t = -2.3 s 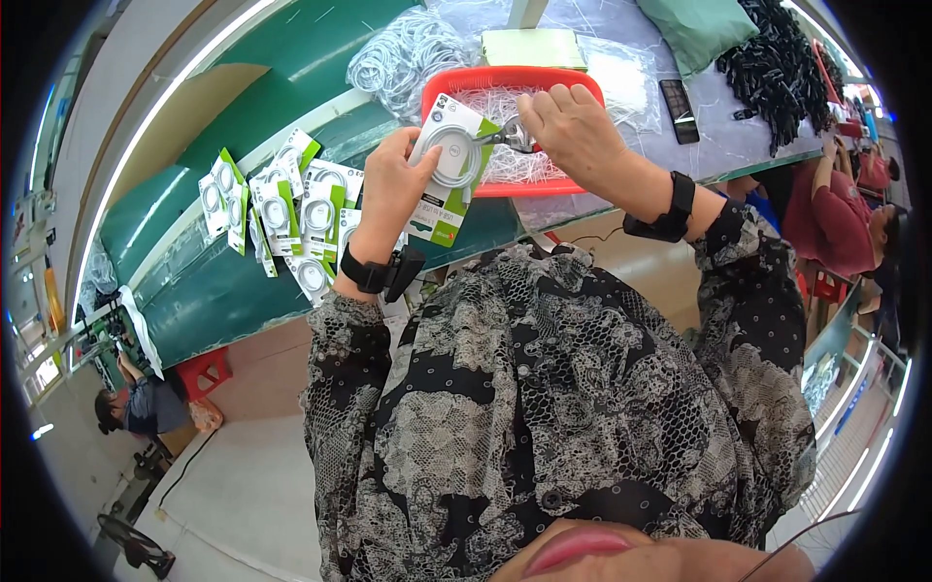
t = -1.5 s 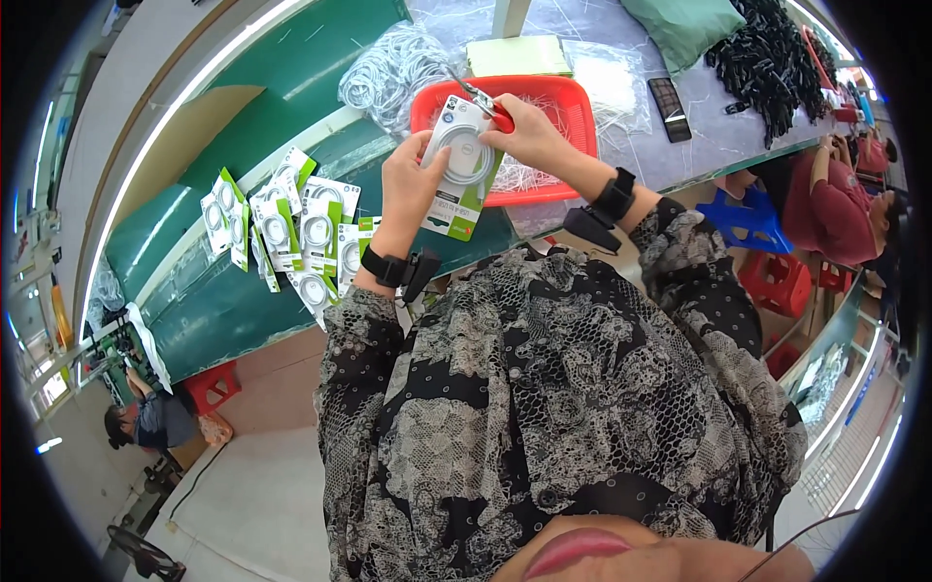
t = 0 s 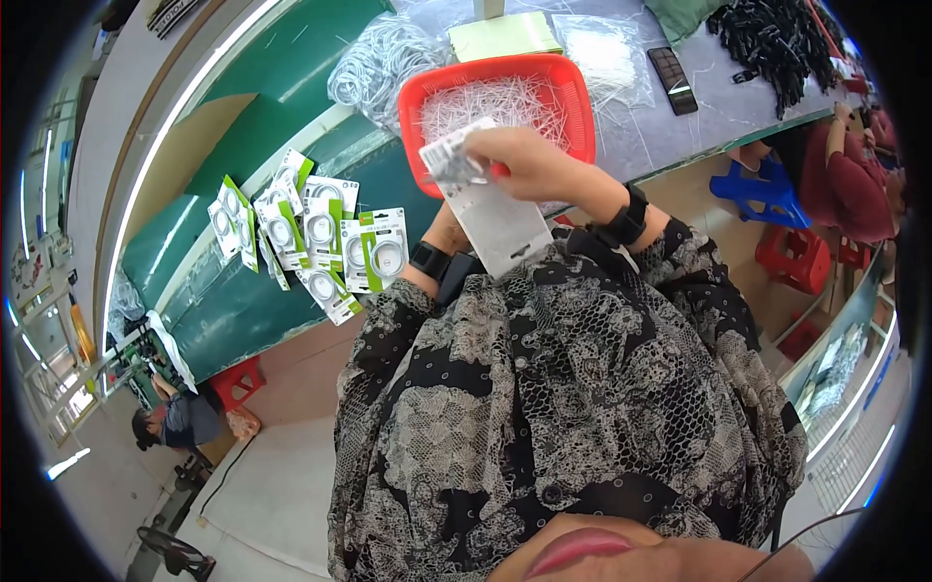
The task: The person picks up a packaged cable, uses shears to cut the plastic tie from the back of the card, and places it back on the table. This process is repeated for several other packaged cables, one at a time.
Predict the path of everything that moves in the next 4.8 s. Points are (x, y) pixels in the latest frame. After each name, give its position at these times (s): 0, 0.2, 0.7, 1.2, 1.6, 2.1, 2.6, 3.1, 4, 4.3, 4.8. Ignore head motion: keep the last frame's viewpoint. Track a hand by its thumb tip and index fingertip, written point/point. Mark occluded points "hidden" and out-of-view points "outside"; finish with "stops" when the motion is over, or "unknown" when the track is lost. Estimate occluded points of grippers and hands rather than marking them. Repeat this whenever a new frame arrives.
red-handled metal shears: (478, 164) (553, 92) (547, 168) (552, 166) (575, 120) (529, 153) (555, 173) (541, 177) stops
white cable on green-white card: (485, 199) (474, 183) (479, 160) (485, 167) (486, 167) (495, 171) (481, 158) (495, 162) (489, 150) (491, 153) (496, 143)
left hand: (480, 165)/(508, 161) (469, 156)/(506, 148) (469, 130)/(482, 109) (482, 138)/(488, 114) (487, 145)/(488, 112) (502, 149)/(499, 118) (481, 136)/(476, 114) (489, 136)/(486, 119) (482, 126)/(478, 109) (483, 125)/(482, 108) (486, 119)/(483, 97)
right hand: (478, 162)/(476, 139) (537, 101)/(538, 78) (562, 187)/(559, 160) (562, 190)/(561, 168) (551, 155)/(557, 138) (519, 159)/(525, 141) (570, 185)/(570, 158) (550, 196)/(554, 179) (549, 199)/(544, 172) stops

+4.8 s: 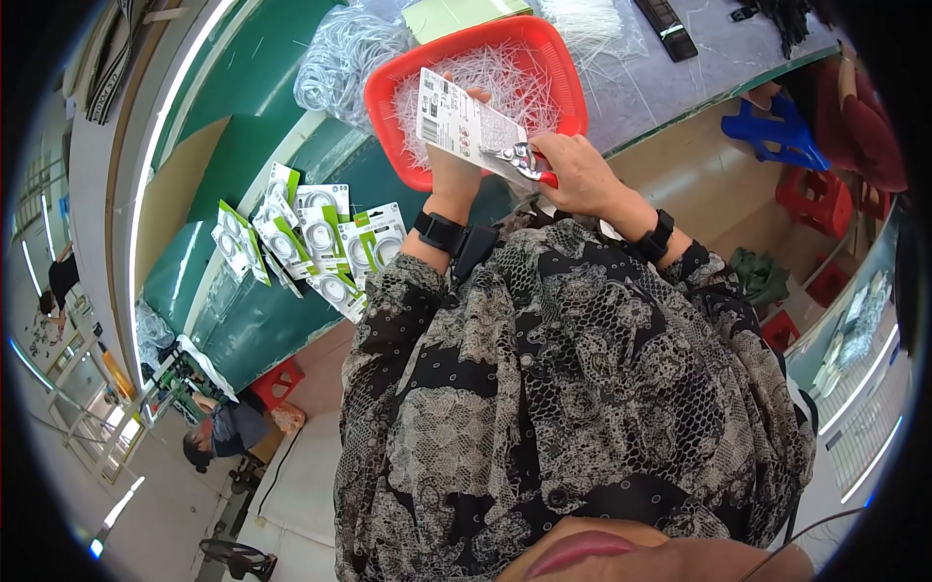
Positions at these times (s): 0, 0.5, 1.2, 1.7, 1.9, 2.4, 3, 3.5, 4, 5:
red-handled metal shears: (523, 160) (545, 121) (531, 112) (523, 117) (509, 126) (513, 146) (501, 121) (539, 109) (512, 129) (529, 151)
white cable on green-white card: (472, 128) (453, 119) (427, 145) (414, 336) hidden hidden hidden hidden hidden hidden
white cable on green-white card: (384, 234) (384, 234) (384, 234) (384, 234) (384, 234) (367, 241) (380, 157) (397, 131) (426, 136) (422, 129)
left hand: (455, 105)/(450, 80) (440, 129)/(427, 109) (401, 160)/(386, 137) (401, 331)/(379, 323) (386, 291)/(369, 287) (362, 250)/(342, 243) (394, 154)/(392, 120) (408, 125)/(407, 94) (435, 126)/(442, 90) (425, 115)/(433, 88)
right hand: (540, 179)/(532, 146) (551, 145)/(556, 128) (540, 133)/(546, 110) (537, 136)/(535, 112) (519, 145)/(514, 117) (524, 165)/(514, 130) (509, 148)/(507, 120) (537, 133)/(533, 107) (541, 148)/(534, 118) (553, 166)/(543, 141)

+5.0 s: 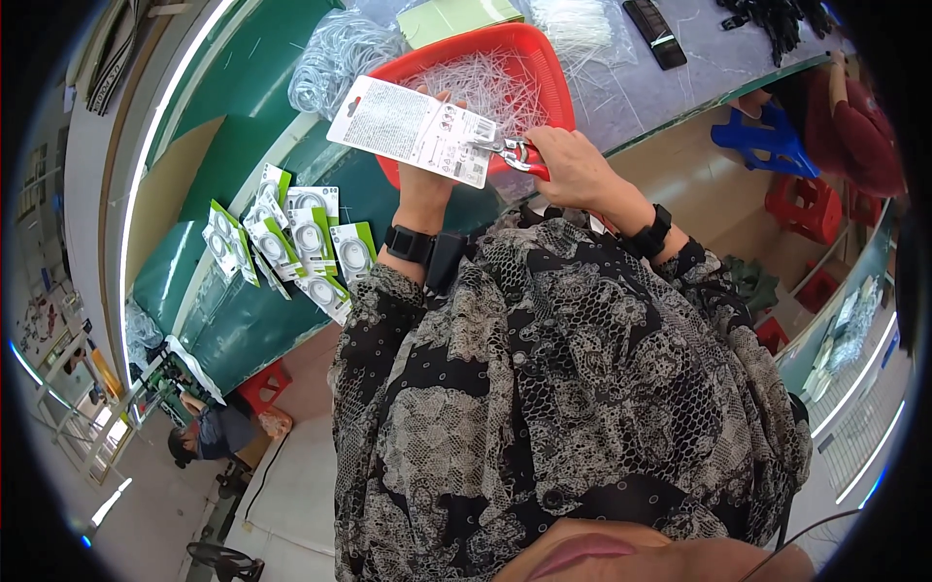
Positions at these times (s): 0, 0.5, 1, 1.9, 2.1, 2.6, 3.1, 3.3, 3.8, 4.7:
red-handled metal shears: (517, 154) (514, 151) (498, 158) (522, 133) (512, 138) (506, 140) (474, 105) (461, 109) (474, 96) (537, 102)
white cable on green-white card: (412, 131) (418, 130) (424, 135) (429, 123) (415, 126) (403, 125) (409, 128) (398, 135) (311, 295) hidden
left hand: (416, 117)/(425, 91) (421, 116)/(426, 95) (426, 121)/(432, 100) (428, 137)/(421, 115) (423, 141)/(405, 117) (428, 140)/(400, 114) (432, 143)/(408, 114) (423, 148)/(399, 123) (331, 303)/(318, 302) (328, 291)/(312, 293)
right hand: (540, 170)/(531, 145) (535, 165)/(533, 149) (518, 174)/(510, 150) (539, 152)/(542, 130) (541, 156)/(541, 134) (537, 154)/(536, 139) (468, 132)/(474, 109) (460, 134)/(462, 113) (470, 108)/(468, 91) (535, 121)/(532, 96)

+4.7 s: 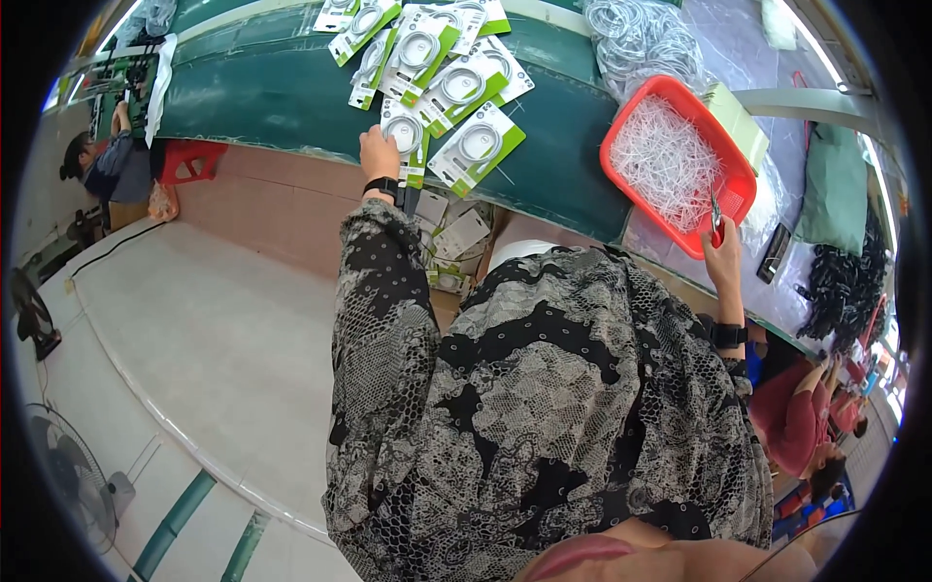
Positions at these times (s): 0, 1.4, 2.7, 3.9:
red-handled metal shears: (717, 224) (707, 223) (689, 236) (704, 231)
white cable on green-white card: (403, 143) (691, 191) (684, 189) (692, 199)
left hand: (393, 138)/(374, 124) (701, 166)/(710, 161) (693, 164)/(703, 166) (682, 186)/(685, 179)
right hand: (704, 230)/(717, 217) (705, 250)/(723, 232) (687, 264)/(702, 249) (701, 240)/(711, 231)

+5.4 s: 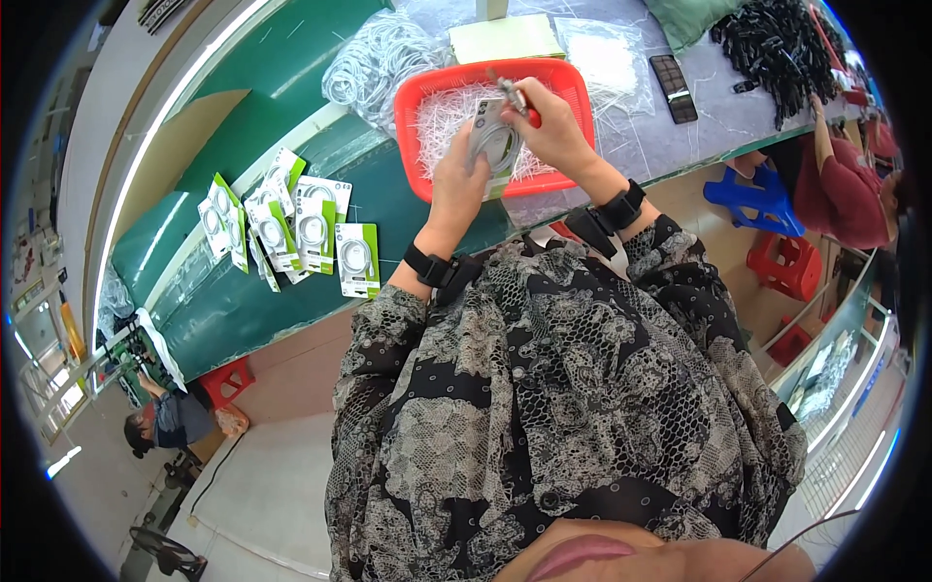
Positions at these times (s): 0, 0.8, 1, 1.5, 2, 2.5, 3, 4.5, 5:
red-handled metal shears: (517, 99) (553, 96) (565, 109) (540, 154) (495, 161) (524, 154) (517, 169) (531, 169) (514, 155)
white cable on green-white card: (495, 145) (368, 322) hidden hidden hidden hidden hidden hidden hidden
white cable on green-white card: (357, 259) (357, 259) (360, 257) (355, 250) (429, 172) (469, 159) (472, 140) (469, 131) (479, 135)
left hand: (482, 155)/(473, 117) (368, 317)/(351, 309) (356, 266)/(342, 263) (348, 233)/(355, 219) (416, 147)/(447, 125) (459, 137)/(481, 119) (464, 120)/(482, 104) (451, 113)/(461, 98) (451, 111)/(469, 98)
right hand: (506, 115)/(508, 99) (547, 115)/(553, 87) (556, 129)/(562, 101) (528, 168)/(525, 141) (520, 183)/(512, 141) (547, 175)/(545, 142) (522, 184)/(524, 154) (537, 198)/(543, 175) (518, 179)/(524, 150)

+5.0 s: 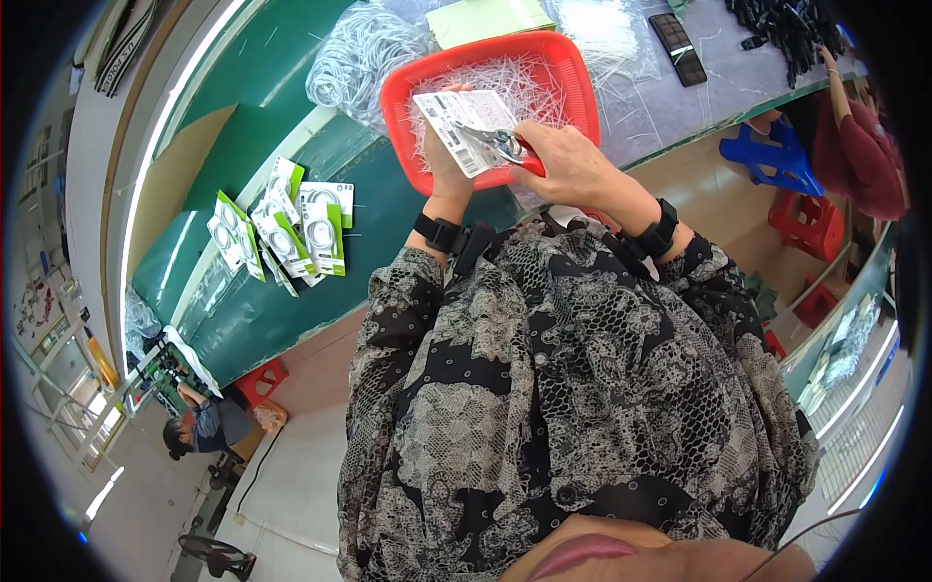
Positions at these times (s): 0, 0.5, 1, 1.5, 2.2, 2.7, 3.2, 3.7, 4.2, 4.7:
red-handled metal shears: (510, 145) (566, 116) (524, 113) (502, 86) (546, 66) (596, 92) (587, 105) (455, 164) (519, 147) (518, 134)
white cable on green-white card: (469, 131) (472, 121) (482, 126) (489, 133) (412, 332) hidden hidden hidden hidden hidden
white cable on green-white card: (277, 271) (277, 271) (277, 271) (277, 271) (277, 271) (274, 262) (279, 288) (350, 210) (452, 157) (487, 156)
left hand: (437, 107)/(456, 89) (462, 128)/(443, 112) (484, 133)/(454, 111) (482, 149)/(461, 117) (410, 339)/(392, 328) (296, 262)/(275, 264) (284, 276)/(274, 273) (320, 230)/(358, 175) (416, 174)/(448, 135) (469, 170)/(475, 127)
right hand: (517, 171)/(520, 139) (564, 137)/(574, 115) (541, 134)/(550, 109) (501, 109)/(505, 85) (539, 85)/(536, 63) (596, 112)/(590, 82) (585, 120)/(575, 90) (486, 178)/(467, 144) (540, 166)/(532, 132) (536, 156)/(531, 126)

